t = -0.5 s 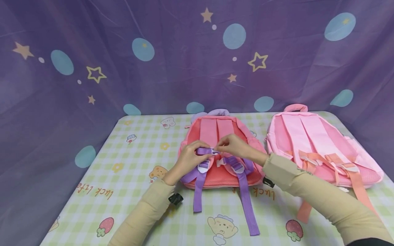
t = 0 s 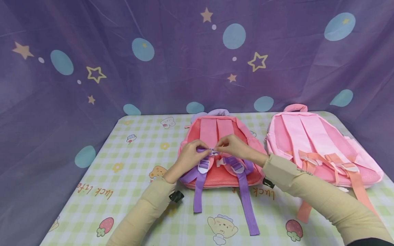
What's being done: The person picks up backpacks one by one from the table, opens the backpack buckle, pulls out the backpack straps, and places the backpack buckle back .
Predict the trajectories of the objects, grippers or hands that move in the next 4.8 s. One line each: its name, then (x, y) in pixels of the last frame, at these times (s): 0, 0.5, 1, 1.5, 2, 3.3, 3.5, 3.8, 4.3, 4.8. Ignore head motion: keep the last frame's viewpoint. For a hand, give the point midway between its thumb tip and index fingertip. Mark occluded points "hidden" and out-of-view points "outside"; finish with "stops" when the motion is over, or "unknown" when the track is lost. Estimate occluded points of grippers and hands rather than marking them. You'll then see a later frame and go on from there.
purple backpack chest strap: (205, 151) (207, 152) (207, 153) (207, 152) (208, 153) (209, 155) (209, 155) (208, 158) (210, 165) (219, 164)
left hand: (206, 150) (206, 151) (205, 152) (206, 152) (206, 153) (203, 154) (203, 158) (204, 163) (205, 167) (207, 166)

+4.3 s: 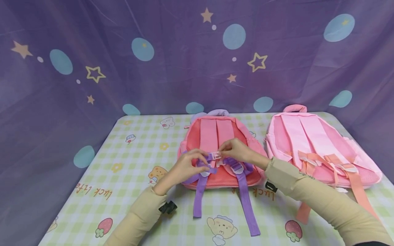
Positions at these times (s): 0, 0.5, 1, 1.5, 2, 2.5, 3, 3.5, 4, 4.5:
white plastic buckle: (216, 155) (217, 156) (216, 156) (216, 156) (216, 157) (217, 159) (218, 164) (220, 167) (223, 166) (224, 165)
purple backpack chest strap: (209, 165) (218, 165) (216, 168) (215, 170) (215, 171) (214, 170) (216, 169) (217, 168) (222, 169) (222, 169)
left hand: (205, 168) (207, 166) (202, 156) (205, 153) (207, 155) (207, 156) (206, 155) (206, 156) (214, 164) (215, 164)
right hand: (214, 154) (215, 156) (215, 155) (215, 156) (215, 156) (215, 157) (216, 163) (218, 166) (223, 165) (223, 165)

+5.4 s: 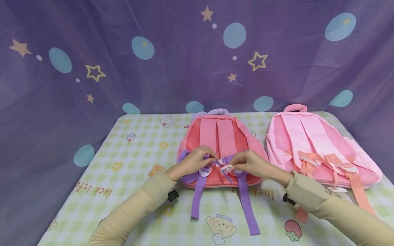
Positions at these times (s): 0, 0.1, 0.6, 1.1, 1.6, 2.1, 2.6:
white plastic buckle: (227, 169) (227, 170) (228, 174) (227, 176) (227, 179) (228, 182) (228, 183)
right hand: (226, 168) (226, 169) (226, 173) (225, 174) (225, 177) (226, 180) (226, 182)

